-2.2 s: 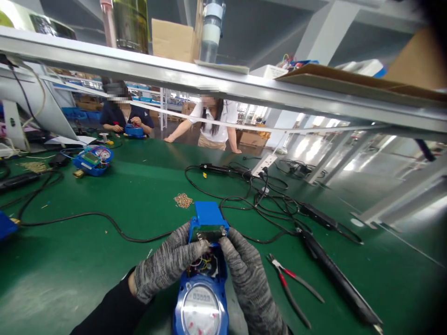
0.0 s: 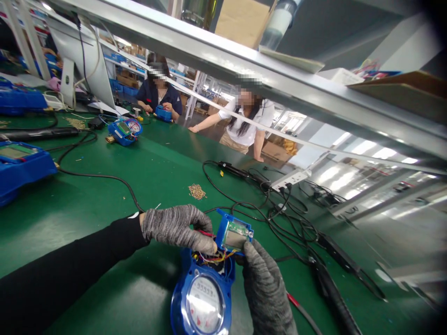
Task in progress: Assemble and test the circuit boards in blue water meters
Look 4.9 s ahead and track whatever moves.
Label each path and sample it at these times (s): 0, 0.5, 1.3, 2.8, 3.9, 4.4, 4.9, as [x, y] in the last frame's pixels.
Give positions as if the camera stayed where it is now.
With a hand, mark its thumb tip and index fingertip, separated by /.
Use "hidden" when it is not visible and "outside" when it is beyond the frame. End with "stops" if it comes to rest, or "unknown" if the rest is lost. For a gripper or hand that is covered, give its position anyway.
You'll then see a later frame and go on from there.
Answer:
blue LCD circuit board module: [235, 235] [233, 234] [231, 239] [226, 236] [233, 238] [226, 232] [228, 232]
left hand: [217, 250]/[206, 246] [224, 249]/[202, 249] [226, 249]/[207, 249] [217, 234]/[217, 243] [225, 247]/[217, 256] [220, 233]/[222, 241] [227, 238]/[221, 239]
right hand: [247, 243]/[240, 230] [244, 246]/[239, 232] [241, 249]/[233, 239] [248, 251]/[239, 256] [246, 250]/[239, 256] [227, 254]/[241, 223] [211, 244]/[238, 216]

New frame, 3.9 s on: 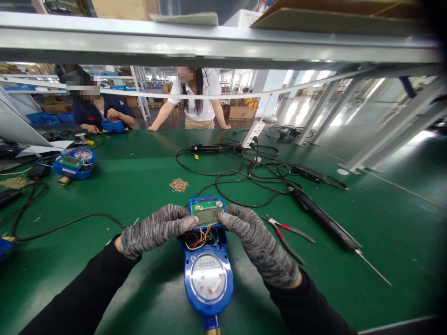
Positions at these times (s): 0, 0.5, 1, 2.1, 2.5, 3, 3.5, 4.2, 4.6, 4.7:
left hand: [200, 224]/[200, 234] [193, 215]/[201, 219] [199, 216]/[201, 218] [198, 215]/[201, 216] [198, 218]/[200, 217] [195, 215]/[203, 217] [195, 218]/[203, 213] [200, 218]/[210, 217] stops
right hand: [220, 216]/[219, 223] [210, 227]/[216, 195] [197, 226]/[211, 190] [224, 245]/[223, 238] [211, 232]/[206, 234] [220, 232]/[218, 224] [216, 227]/[215, 230] [236, 233]/[237, 222] [214, 238]/[210, 195] [211, 239]/[208, 195]

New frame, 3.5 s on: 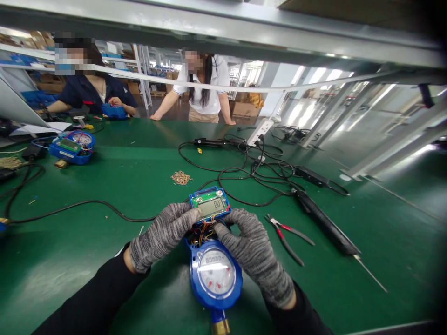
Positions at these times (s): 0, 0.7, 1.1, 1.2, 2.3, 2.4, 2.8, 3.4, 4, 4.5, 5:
left hand: [203, 213]/[209, 208] [208, 214]/[217, 212] [209, 217]/[213, 213] [210, 217]/[214, 214] [211, 216]/[210, 226] [210, 215]/[209, 224] [211, 215]/[210, 226] [210, 210]/[207, 223] [207, 209]/[211, 212] [204, 210]/[208, 212] [208, 209]/[213, 215]
right hand: [220, 224]/[220, 226] [242, 231]/[245, 220] [218, 234]/[217, 190] [215, 235]/[214, 190] [212, 233]/[208, 194] [209, 232]/[211, 193] [202, 228]/[211, 194] [203, 225]/[208, 192] [219, 244]/[211, 226] [216, 248]/[213, 227] [207, 249]/[206, 227]

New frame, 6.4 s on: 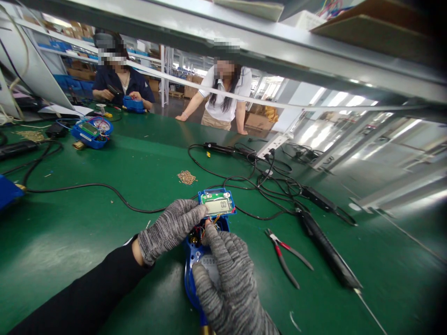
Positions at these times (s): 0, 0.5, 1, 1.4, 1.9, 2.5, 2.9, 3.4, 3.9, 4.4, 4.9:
left hand: [217, 210]/[218, 211] [217, 210]/[217, 211] [213, 211]/[210, 210] [216, 209]/[215, 212] [216, 209]/[216, 211] [215, 209]/[216, 209] [218, 210]/[217, 210] [217, 210]/[216, 217] [215, 211]/[220, 215] [217, 213]/[221, 215] [217, 211]/[209, 223]
right hand: [204, 262]/[212, 229] [208, 264]/[214, 231] [210, 256]/[216, 228] [206, 259]/[211, 228] [206, 254]/[210, 227] [218, 246]/[219, 227] [212, 249]/[212, 227] [200, 219]/[219, 186] [223, 224]/[221, 192] [221, 227]/[217, 192] [202, 228]/[214, 194]

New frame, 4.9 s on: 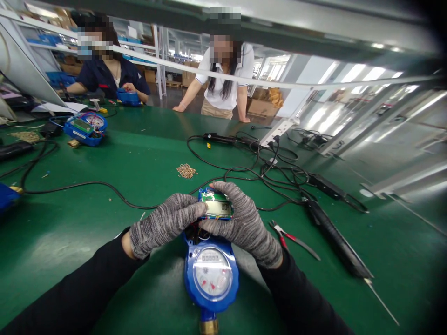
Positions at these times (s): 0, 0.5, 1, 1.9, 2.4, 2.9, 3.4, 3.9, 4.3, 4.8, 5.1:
blue LCD circuit board module: [216, 205] [218, 207] [221, 207] [221, 214] [218, 208] [221, 219] [219, 219] [218, 224] stops
left hand: [214, 208]/[207, 220] [209, 213]/[206, 225] [189, 212]/[190, 207] [214, 225]/[205, 218] [227, 239]/[205, 230] [211, 230]/[203, 225] [209, 230]/[205, 223] [203, 231]/[203, 223] [194, 234]/[192, 232] [189, 216]/[190, 212] [191, 229]/[188, 223]
right hand: [200, 224]/[212, 188] [203, 225]/[216, 192] [208, 227]/[217, 191] [207, 229]/[220, 197] [204, 217]/[215, 194] [208, 235]/[220, 201] [209, 236]/[215, 202] [205, 243]/[213, 206] stops

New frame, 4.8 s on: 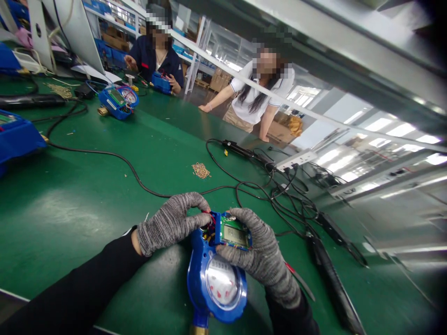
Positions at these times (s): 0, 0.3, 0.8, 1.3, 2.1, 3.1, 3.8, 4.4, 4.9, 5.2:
left hand: [210, 216]/[209, 212] [211, 230]/[208, 223] [209, 230]/[205, 220] [217, 212]/[211, 214] [205, 199]/[200, 190] [231, 240]/[225, 210] [226, 241]/[228, 213] [227, 242]/[228, 213] [229, 241]/[226, 212] [229, 244]/[224, 211]
right hand: [219, 249]/[231, 214] [217, 249]/[231, 215] [214, 251]/[227, 216] [215, 246]/[228, 213] [212, 245]/[225, 214] [214, 265]/[221, 211] [249, 264]/[245, 248] [245, 265]/[240, 249] [250, 260]/[246, 243] [254, 269]/[257, 246]

